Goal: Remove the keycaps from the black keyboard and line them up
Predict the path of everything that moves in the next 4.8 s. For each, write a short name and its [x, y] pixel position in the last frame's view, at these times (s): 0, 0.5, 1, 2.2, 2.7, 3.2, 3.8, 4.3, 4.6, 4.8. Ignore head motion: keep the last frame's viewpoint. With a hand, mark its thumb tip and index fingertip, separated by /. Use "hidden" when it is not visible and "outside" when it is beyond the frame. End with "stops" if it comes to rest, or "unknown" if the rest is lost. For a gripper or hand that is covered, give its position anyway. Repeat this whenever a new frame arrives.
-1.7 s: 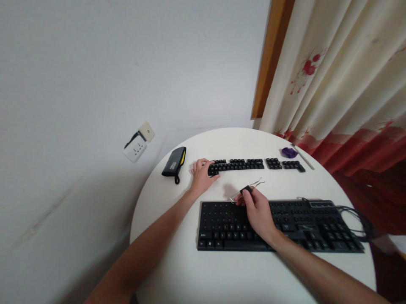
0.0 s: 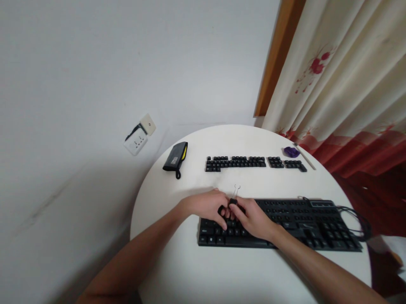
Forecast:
wire keycap puller with black handle: [233, 203] [248, 188] [250, 186] [248, 188] [248, 188] [247, 188] [240, 197] [236, 218] [236, 214] [235, 207]
black keycap: hidden [236, 199] [240, 197] [223, 171] stops
left hand: [227, 232]/[226, 222] [235, 202]/[239, 199] [240, 200]/[243, 198] [224, 174]/[223, 163] [223, 173]/[220, 161] [218, 173]/[214, 159] [224, 172]/[223, 163] [224, 228]/[228, 222] [232, 234]/[227, 222] [233, 231]/[227, 219]
right hand: [231, 206]/[227, 216] [245, 189]/[243, 196] [247, 187]/[245, 195] [245, 187]/[242, 197] [245, 187]/[241, 197] [245, 187]/[242, 197] [237, 198]/[239, 208] [236, 226]/[235, 236] [238, 218]/[234, 224] [236, 210]/[230, 216]

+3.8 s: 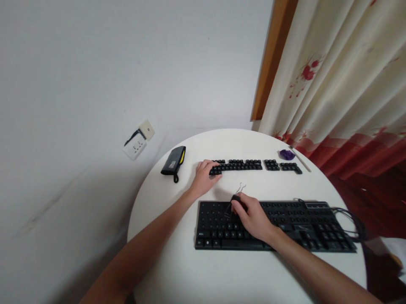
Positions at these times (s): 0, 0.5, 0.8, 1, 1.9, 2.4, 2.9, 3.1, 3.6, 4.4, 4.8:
wire keycap puller with black handle: [235, 199] [232, 221] [232, 216] [231, 210] [250, 185] stops
black keycap: hidden hidden hidden hidden [242, 196] [228, 177] [224, 175] [224, 174] [222, 176] [227, 179] [225, 174]
left hand: [221, 176]/[220, 166] [221, 231]/[224, 225] [228, 237]/[224, 225] [230, 234]/[223, 222] [240, 199]/[244, 197] [227, 181]/[228, 177] [225, 179]/[224, 167] [225, 179]/[223, 168] [227, 179]/[227, 176] [227, 181]/[227, 180] [228, 177]/[226, 173]
right hand: [233, 201]/[234, 211] [231, 229]/[231, 238] [234, 221]/[229, 226] [232, 212]/[226, 218] [247, 186]/[247, 194] [249, 184]/[245, 193] stops

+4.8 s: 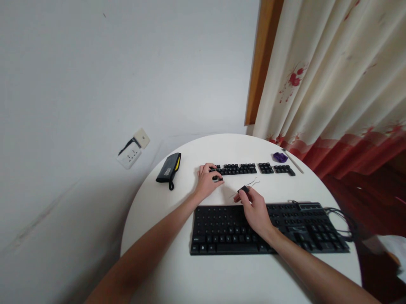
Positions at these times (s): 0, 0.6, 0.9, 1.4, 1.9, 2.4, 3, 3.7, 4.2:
wire keycap puller with black handle: [244, 190] [242, 191] [243, 191] [245, 190] [250, 184] [249, 184] [248, 186] [229, 223] [228, 207]
left hand: [223, 182]/[222, 179] [221, 180]/[221, 177] [220, 180]/[219, 175] [212, 174]/[212, 168] [229, 262]/[236, 209] [207, 197]/[206, 180] [192, 183]/[195, 173] [226, 236]/[224, 227] [229, 229]/[226, 224]
right hand: [240, 190]/[237, 199] [240, 191]/[237, 200] [239, 191]/[236, 200] [242, 189]/[237, 197] [247, 184]/[243, 190] [246, 185]/[242, 191] [245, 186]/[242, 193] [228, 229]/[231, 237] [228, 210]/[228, 219]

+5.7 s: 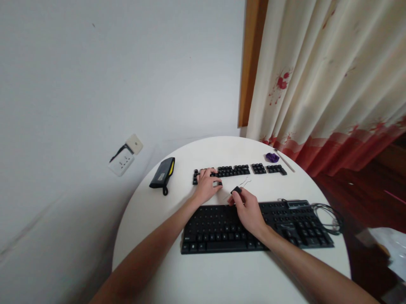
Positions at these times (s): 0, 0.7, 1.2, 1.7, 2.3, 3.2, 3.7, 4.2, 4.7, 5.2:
wire keycap puller with black handle: [237, 191] [236, 192] [236, 192] [236, 192] [235, 192] [230, 203] [229, 216] [228, 216] [238, 201] [238, 199]
left hand: [222, 187]/[222, 182] [220, 184]/[221, 180] [219, 182]/[220, 179] [219, 182]/[220, 175] [219, 182]/[221, 180] [223, 210]/[225, 215] [219, 223]/[224, 223] [232, 240]/[228, 228] [229, 214]/[229, 207] [228, 214]/[233, 207]
right hand: [233, 191]/[231, 201] [233, 192]/[231, 202] [232, 193]/[231, 202] [233, 193]/[230, 203] [232, 193]/[230, 202] [229, 208]/[231, 214] [228, 222]/[231, 227] [228, 219]/[228, 223] [234, 202]/[234, 209] [235, 200]/[235, 208]

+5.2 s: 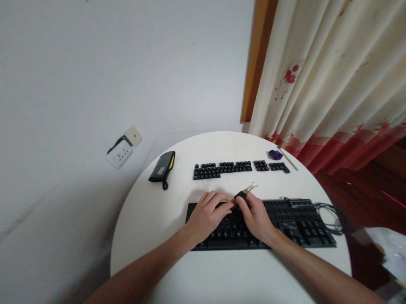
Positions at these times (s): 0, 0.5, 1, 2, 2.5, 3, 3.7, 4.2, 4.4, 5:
wire keycap puller with black handle: [240, 196] [240, 196] [240, 196] [248, 189] [249, 189] [248, 189] [248, 189] [252, 186] [253, 184] [239, 211]
black keycap: [231, 205] [231, 205] [229, 193] [226, 176] [225, 177] stops
left hand: [229, 211]/[235, 205] [229, 210]/[234, 203] [230, 212]/[235, 206] [227, 179]/[228, 177] [227, 181]/[225, 173] [223, 178]/[223, 169] [223, 177]/[226, 176] [213, 178]/[218, 173] [221, 193]/[228, 192] [232, 223]/[233, 223]
right hand: [238, 198]/[237, 205] [237, 198]/[236, 204] [237, 199]/[236, 204] [244, 190]/[242, 199] [245, 190]/[243, 197] [245, 190]/[242, 199] [244, 191]/[241, 200] [249, 186]/[245, 194] [249, 186]/[246, 195] [238, 216]/[243, 226]

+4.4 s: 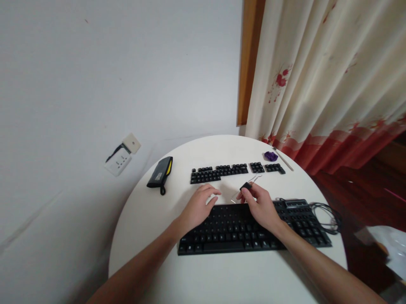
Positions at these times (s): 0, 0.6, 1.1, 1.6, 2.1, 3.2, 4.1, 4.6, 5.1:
wire keycap puller with black handle: [246, 187] [233, 214] [233, 213] [237, 201] [238, 196] [247, 190] [246, 191] [246, 190] [247, 186]
black keycap: hidden hidden hidden [228, 214] [229, 208] [225, 187] [223, 178] stops
left hand: [217, 197]/[223, 195] [227, 226]/[229, 226] [234, 237]/[229, 229] [232, 220]/[231, 216] [228, 213]/[234, 207] [226, 190]/[227, 187] [224, 181]/[224, 169] [223, 180]/[222, 167] [236, 234]/[238, 205]
right hand: [243, 188]/[240, 197] [232, 218]/[238, 228] [232, 219]/[234, 228] [233, 203]/[234, 213] [234, 198]/[235, 207] [244, 190]/[238, 199] [243, 191]/[238, 200] [242, 192]/[237, 200] [244, 187]/[243, 195]

